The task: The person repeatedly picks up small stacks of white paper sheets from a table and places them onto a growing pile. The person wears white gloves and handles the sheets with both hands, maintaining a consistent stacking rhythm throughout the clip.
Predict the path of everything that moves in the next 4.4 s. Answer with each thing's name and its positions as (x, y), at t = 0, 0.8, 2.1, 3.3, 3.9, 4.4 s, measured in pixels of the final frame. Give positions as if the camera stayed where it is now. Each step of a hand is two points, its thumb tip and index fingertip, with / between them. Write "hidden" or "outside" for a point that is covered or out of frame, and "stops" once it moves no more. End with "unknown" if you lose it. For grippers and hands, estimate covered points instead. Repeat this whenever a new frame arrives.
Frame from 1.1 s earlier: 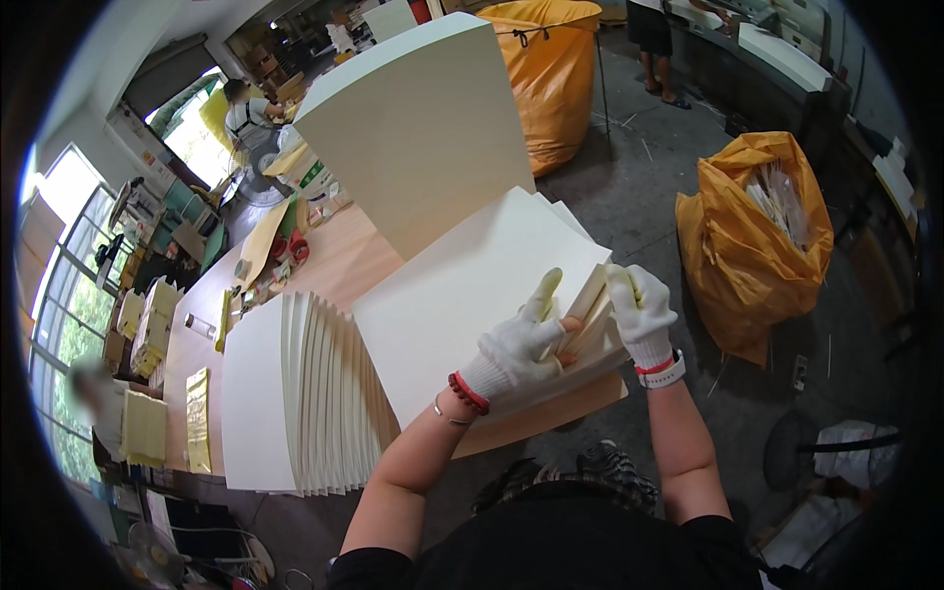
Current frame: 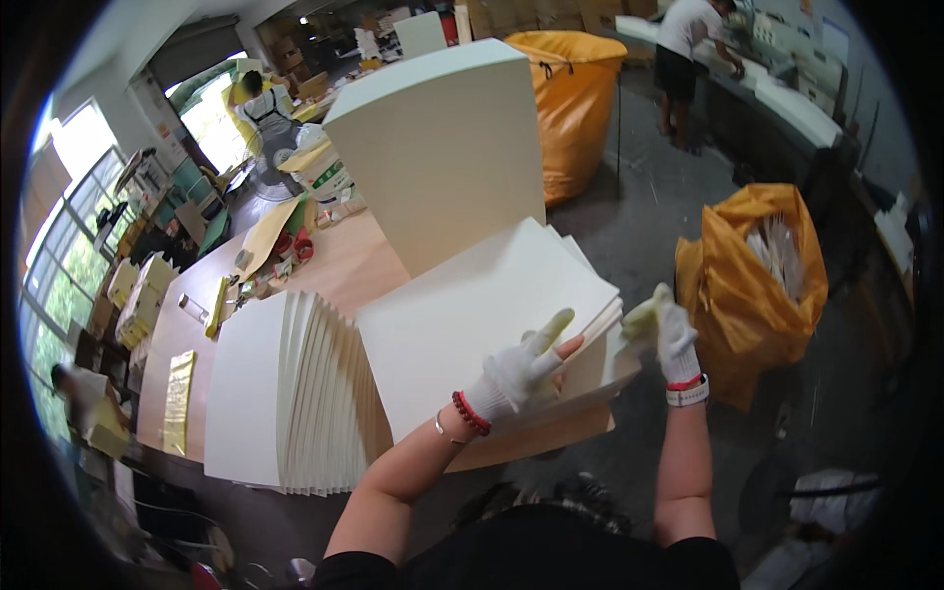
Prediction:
small stack of white paper sheets: (479, 324) (497, 305) (221, 399) (251, 393) stops
red round stool with chrome base: hidden hidden hidden outside (512, 585) hidden
left hand: (559, 377)/(588, 337) (411, 350)/(364, 330) (241, 435)/(242, 431) (565, 562)/(557, 550) (507, 561)/(495, 556) (440, 540)/(430, 532)
right hand: (647, 301)/(631, 314) (619, 289)/(607, 270) (602, 271)/(604, 285) (628, 267)/(622, 278) (627, 273)/(619, 292) (676, 284)/(657, 280)

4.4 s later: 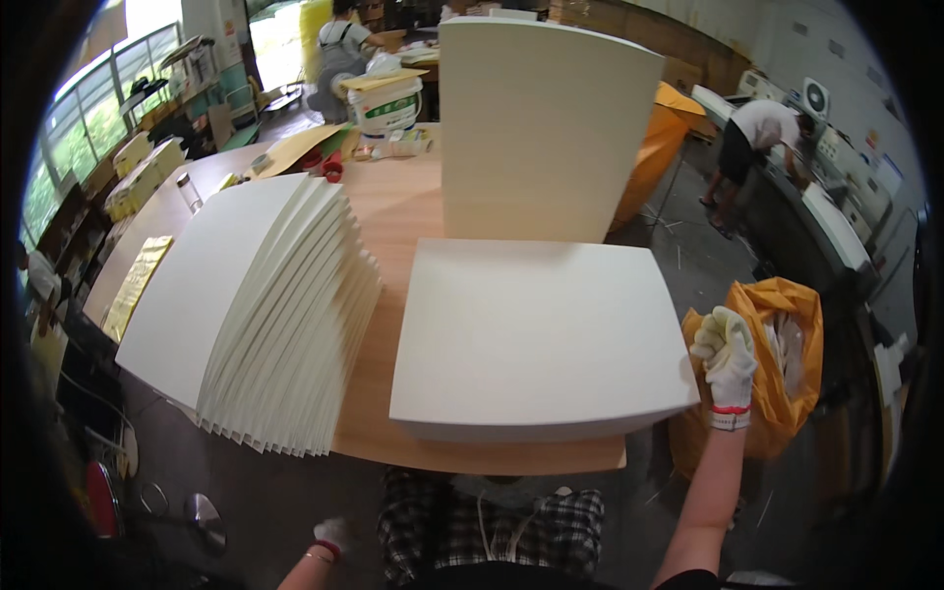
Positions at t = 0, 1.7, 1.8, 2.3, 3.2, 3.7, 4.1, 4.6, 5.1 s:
small stack of white paper sheets: (538, 332) (544, 305) stops
left hand: (370, 537)/(360, 525) (594, 393)/(625, 354) (595, 395)/(624, 355) (596, 393)/(634, 361) (600, 395)/(633, 363) (588, 382)/(629, 366) (605, 399)/(610, 359) (591, 384)/(626, 365) (593, 383)/(630, 363)
right hand: (736, 320)/(715, 313) (710, 330)/(704, 328) (710, 329)/(705, 325) (701, 331)/(702, 322) (703, 326)/(699, 323) (698, 340)/(702, 327) (696, 337)/(704, 322) stops

